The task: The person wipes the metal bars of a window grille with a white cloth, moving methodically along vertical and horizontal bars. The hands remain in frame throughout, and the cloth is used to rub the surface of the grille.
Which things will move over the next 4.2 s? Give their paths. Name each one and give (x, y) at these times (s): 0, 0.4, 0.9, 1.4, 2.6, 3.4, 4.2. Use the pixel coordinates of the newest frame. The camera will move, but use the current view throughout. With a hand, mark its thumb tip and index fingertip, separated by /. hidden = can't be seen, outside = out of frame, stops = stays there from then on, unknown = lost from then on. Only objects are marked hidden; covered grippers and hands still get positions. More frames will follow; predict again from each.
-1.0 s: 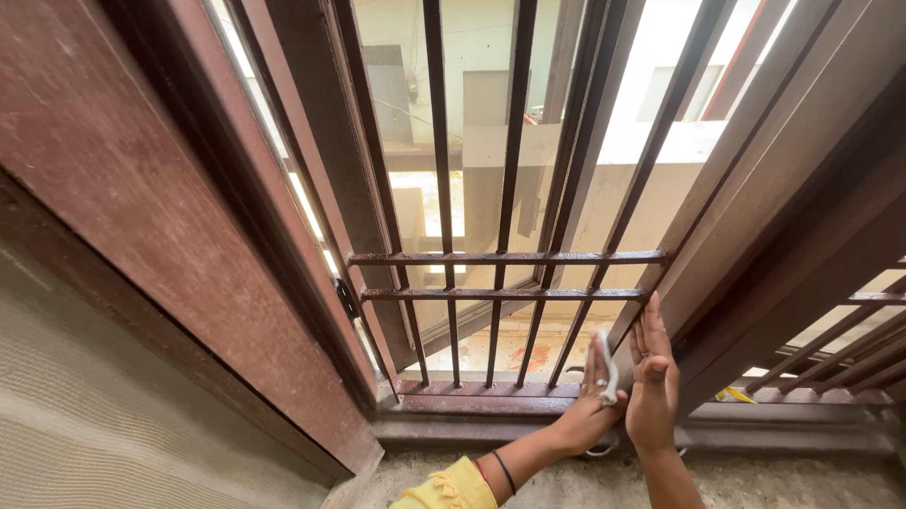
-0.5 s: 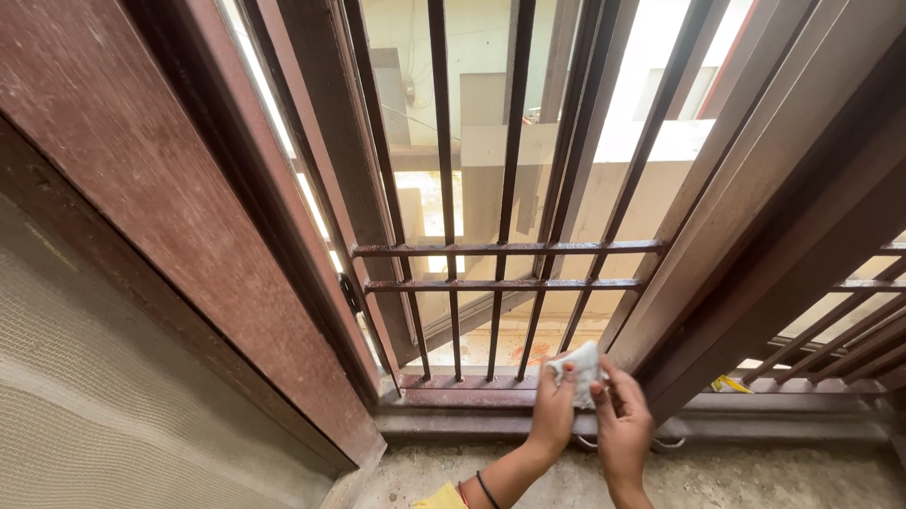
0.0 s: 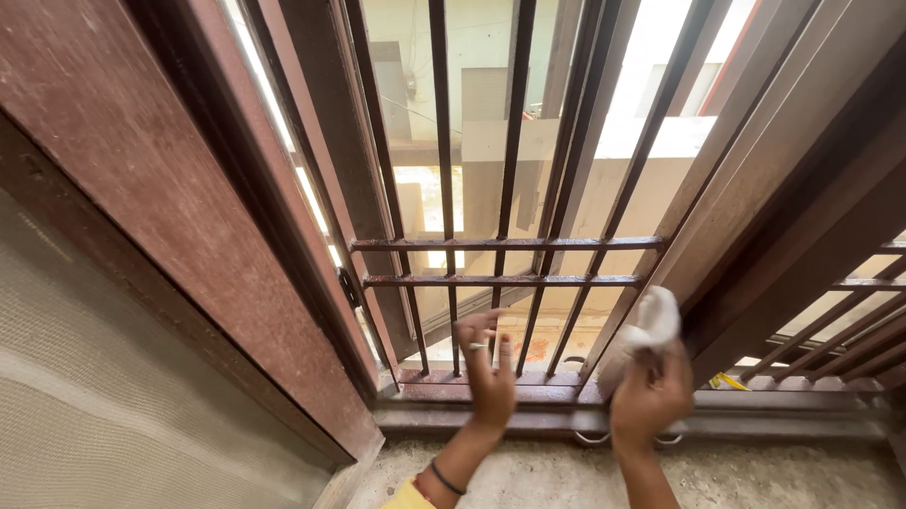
white cloth: (650, 325) (613, 302) (597, 334) (596, 389) (544, 369) (521, 354) (507, 328)
left hand: (503, 332)/(502, 313) (508, 313)/(510, 301) (503, 310)/(509, 316) (503, 310)/(509, 320) (511, 337)/(495, 308) (510, 356)/(512, 353) (502, 352)/(491, 321)
right hand: (643, 339)/(658, 321) (622, 288)/(628, 269) (600, 332)/(606, 318) (605, 393)/(614, 363) (546, 361)/(550, 354) (555, 352)/(557, 330) (534, 348)/(522, 324)

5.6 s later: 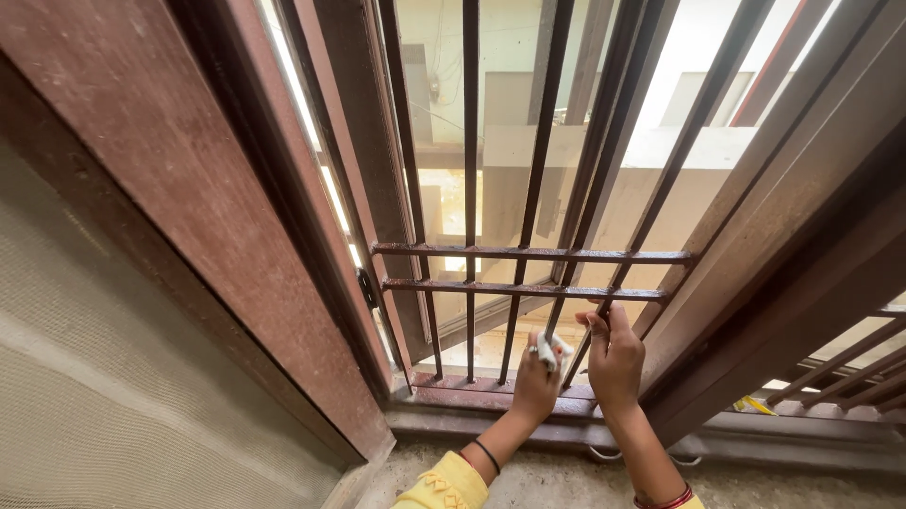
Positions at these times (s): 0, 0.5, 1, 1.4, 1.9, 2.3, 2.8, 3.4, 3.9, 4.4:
white cloth: (552, 352) (554, 330) (566, 306) (556, 328) (526, 403) (483, 328) (520, 294) (510, 361) (521, 302) (517, 342)
left hand: (559, 354)/(545, 335) (564, 338)/(562, 325) (578, 308)/(574, 300) (564, 340)/(565, 329) (515, 399)/(524, 394) (497, 343)/(491, 320) (526, 298)/(532, 309) (514, 371)/(505, 350) (524, 305)/(526, 303) (523, 353)/(510, 329)
right hand: (593, 312)/(591, 315) (594, 319)/(589, 306) (598, 320)/(599, 320) (597, 319)/(594, 306) (596, 325)/(590, 312) (592, 321)/(590, 309) (561, 316)/(566, 302) (553, 302)/(549, 302) (554, 304)/(554, 298) (558, 306)/(554, 287)

